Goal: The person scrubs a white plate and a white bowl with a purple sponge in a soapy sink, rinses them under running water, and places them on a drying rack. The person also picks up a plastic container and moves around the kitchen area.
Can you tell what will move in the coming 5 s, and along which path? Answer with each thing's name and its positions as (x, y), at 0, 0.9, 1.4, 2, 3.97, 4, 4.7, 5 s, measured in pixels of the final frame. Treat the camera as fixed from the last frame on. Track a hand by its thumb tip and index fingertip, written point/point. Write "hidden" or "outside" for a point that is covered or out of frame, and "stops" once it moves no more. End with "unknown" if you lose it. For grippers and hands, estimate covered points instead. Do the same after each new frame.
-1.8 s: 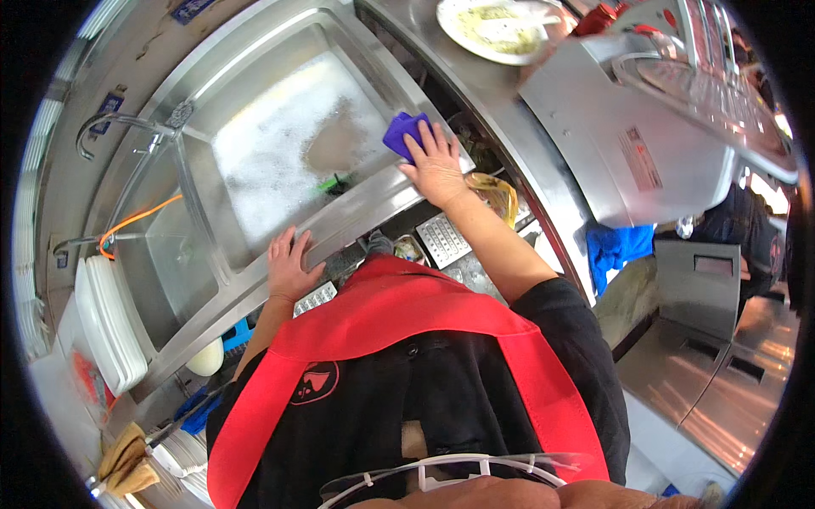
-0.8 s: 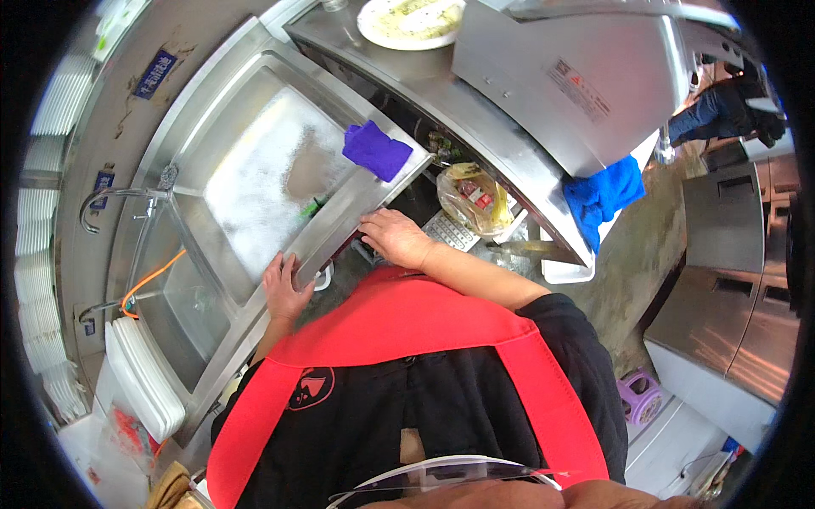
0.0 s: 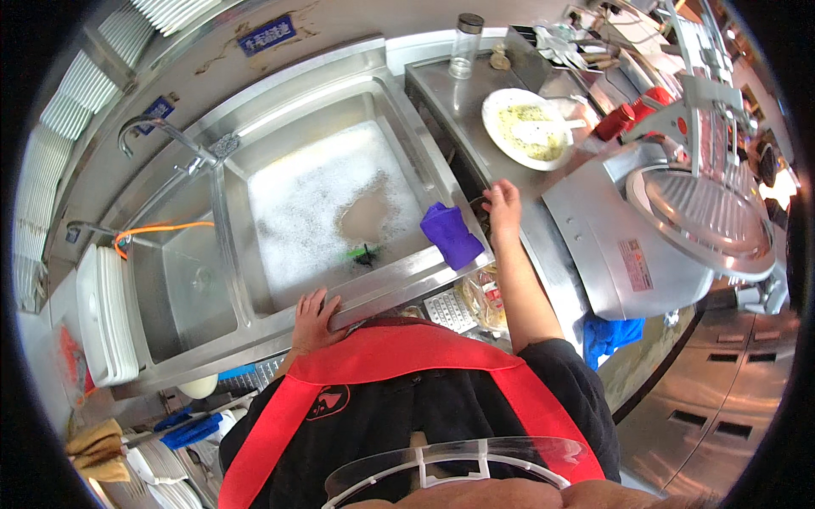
purple cloth: (451, 235) (451, 235) (451, 235) (451, 235) (451, 235) (451, 235) (395, 250) (377, 239)
left hand: (345, 330)/(338, 298) (327, 357)/(315, 339) (319, 372)/(301, 358) (350, 327)/(348, 297) (360, 332)/(350, 299) stops
right hand: (495, 187)/(498, 180) (550, 144)/(538, 140) (544, 133)/(532, 130) (486, 335)/(484, 334) (516, 169)/(512, 169) (511, 172)/(507, 172) (404, 248)/(404, 239) (380, 227)/(380, 227)

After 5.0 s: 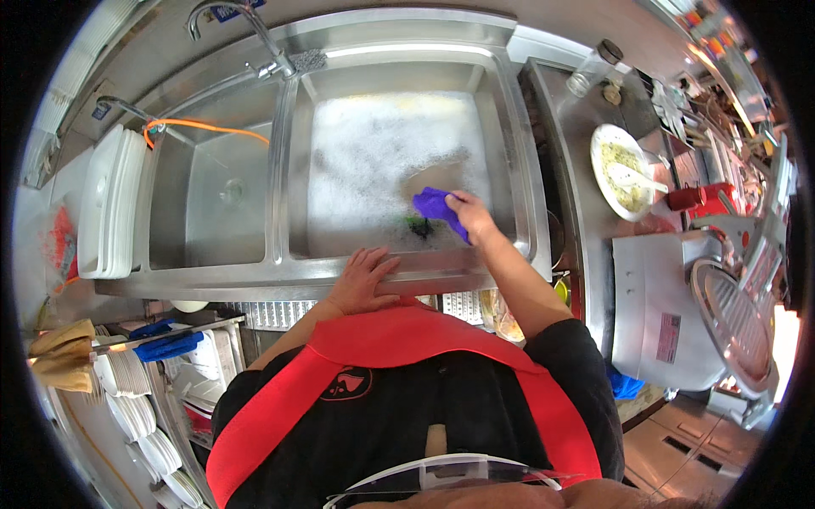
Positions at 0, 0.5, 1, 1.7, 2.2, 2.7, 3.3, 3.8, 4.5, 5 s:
purple cloth: (439, 209) (455, 189) (455, 171) (425, 190) (431, 197) (434, 177) (421, 182) (430, 170) (481, 213) (511, 271)
left hand: (393, 299)/(395, 262) (335, 295)/(325, 267) (333, 292)/(325, 266) (332, 291)/(324, 264) (409, 192)/(434, 159) (403, 167)/(426, 152) (422, 198)/(418, 198) (440, 162)/(435, 175) (472, 203)/(484, 214) (523, 252)/(520, 257)
right hand: (445, 197)/(443, 197) (452, 186)/(466, 182) (460, 155)/(462, 160) (431, 176)/(424, 181) (420, 186)/(412, 173) (422, 185)/(417, 175) (439, 176)/(440, 167) (422, 171)/(431, 156) (472, 240)/(493, 212) (547, 322)/(540, 314)

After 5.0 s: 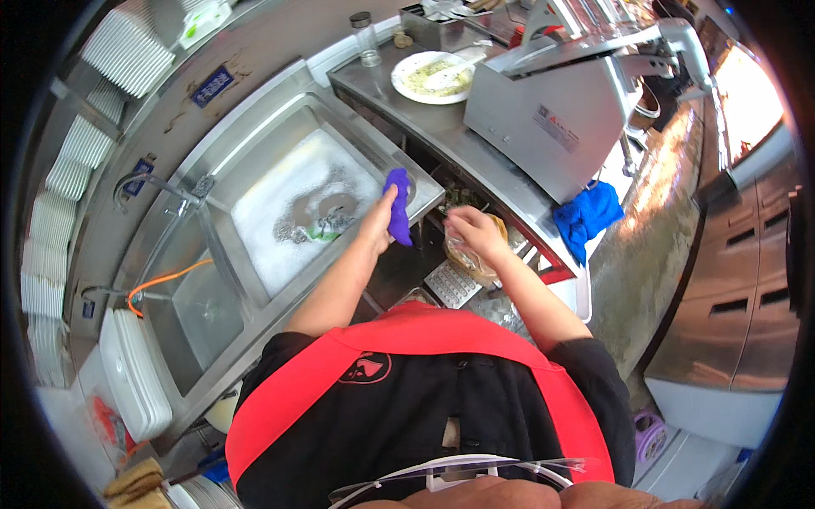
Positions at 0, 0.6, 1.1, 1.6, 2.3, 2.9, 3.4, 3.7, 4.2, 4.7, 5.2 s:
purple cloth: (399, 206) (406, 176) (408, 189) (408, 189) hidden hidden hidden hidden hidden hidden hidden
left hand: (393, 187)/(402, 194) (416, 190)/(398, 166) (448, 360)/(453, 345) (502, 347)/(498, 341) (666, 247)/(662, 241) (646, 234)/(639, 235) (684, 132)/(680, 130) (689, 114)/(685, 114) (635, 24)/(629, 21) outside outside
right hand: (452, 216)/(448, 217) (549, 422)/(545, 422) (551, 484)/(546, 485) (676, 369)/(676, 366) (673, 374)/(669, 378) (715, 226)/(713, 226) (715, 210)/(713, 212) (706, 175)/(705, 177) (681, 111)/(679, 112) (687, 103)/(688, 105) (680, 87)/(679, 90)

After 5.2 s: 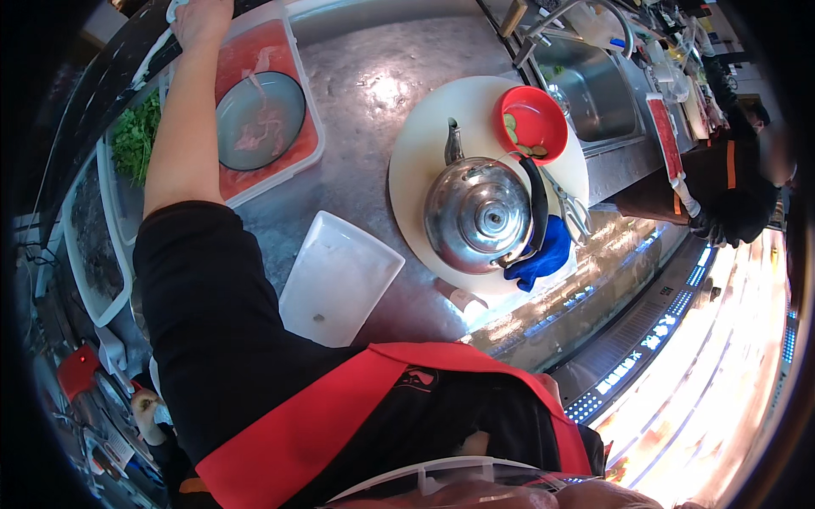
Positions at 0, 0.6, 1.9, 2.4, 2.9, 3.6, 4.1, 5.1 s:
round white plate: (178, 10) (204, 9) (406, 453) (416, 506) outside outside outside outside
white bowl with handle: hidden outside (395, 455) outside outside outside outside outside
left hand: outside (196, 28)/(193, 19) (424, 475)/(385, 466) outside outside outside outside outside
right hand: (534, 378)/(532, 376) (524, 371)/(522, 368) (542, 267)/(542, 265) (427, 375)/(424, 371) (398, 399)/(401, 390) (276, 484)/(273, 479) (252, 467)/(255, 463) outside

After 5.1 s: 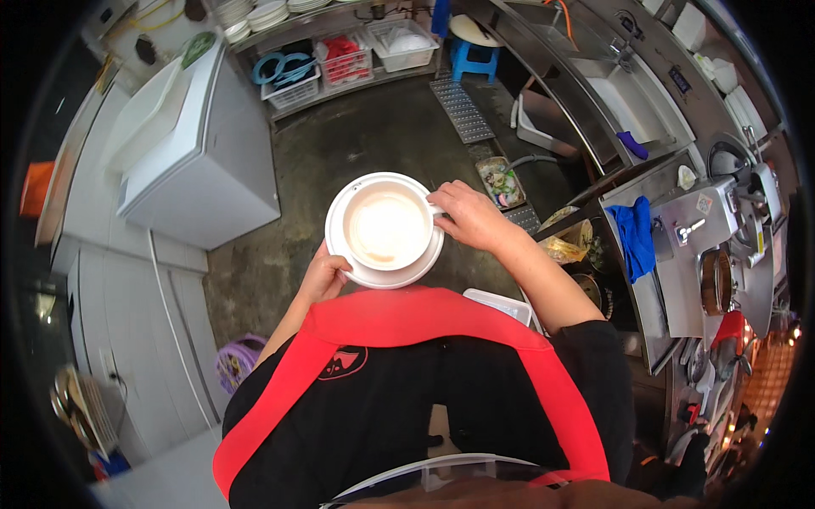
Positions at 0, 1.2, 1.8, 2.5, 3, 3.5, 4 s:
round white plate: (385, 233) (516, 56) (537, 38) (526, 38) (567, 42) (599, 78) (598, 101)
white bowl with handle: (387, 225) (569, 109) (587, 91) (615, 104) (635, 116) (623, 117) (625, 119)
left hand: (348, 267)/(349, 224) (493, 53)/(505, 41) (518, 34)/(521, 26) (515, 31)/(514, 33) (560, 34)/(558, 33) (597, 72)/(594, 72) (593, 95)/(596, 94)
right hand: (440, 221)/(433, 203) (570, 126)/(559, 125) (581, 102)/(571, 98) (602, 108)/(596, 108) (623, 118)/(616, 118) (618, 121)/(613, 121) (615, 137)/(614, 144)

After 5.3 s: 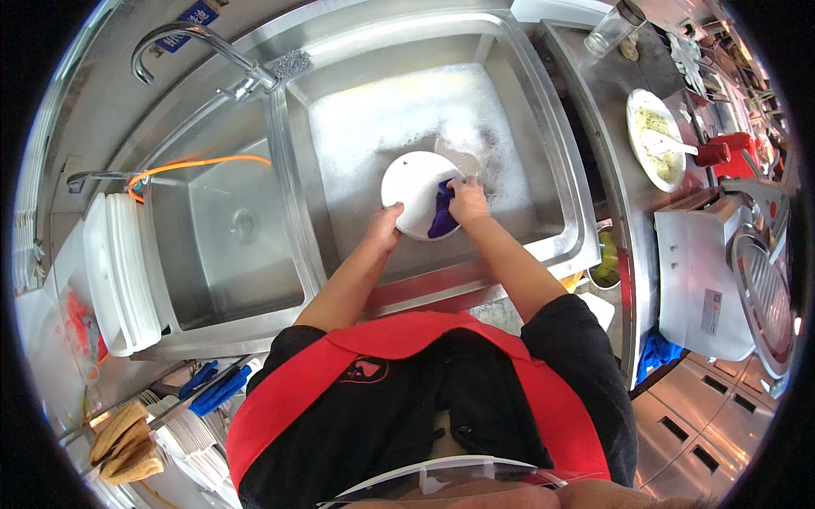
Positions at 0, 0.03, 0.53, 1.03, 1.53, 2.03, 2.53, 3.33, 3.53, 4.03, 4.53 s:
purple cloth: (444, 209) (446, 207) (446, 232) (415, 228) (470, 209) (411, 176) (443, 177) (448, 211) (453, 203) (482, 188) (434, 192)
round white plate: (422, 195) (424, 195) (413, 192) (408, 188) (392, 181) (429, 191) (424, 186) (409, 207) (413, 207) (396, 192) (385, 178)
left hand: (400, 201)/(402, 200) (402, 202)/(404, 201) (378, 189)/(387, 193) (375, 185)/(383, 190) (372, 184)/(370, 183) (393, 179)/(401, 185) (390, 179)/(395, 186) (388, 192)/(371, 186) (397, 221)/(374, 179) (380, 214)/(380, 211) (361, 176)/(365, 177)
right hand: (452, 199)/(449, 185) (452, 195)/(448, 181) (443, 218)/(430, 216) (417, 222)/(408, 218) (468, 205)/(479, 187) (407, 166)/(417, 158) (445, 176)/(447, 168) (440, 209)/(440, 193) (447, 204)/(443, 197) (478, 185)/(492, 170) (437, 193)/(440, 167)

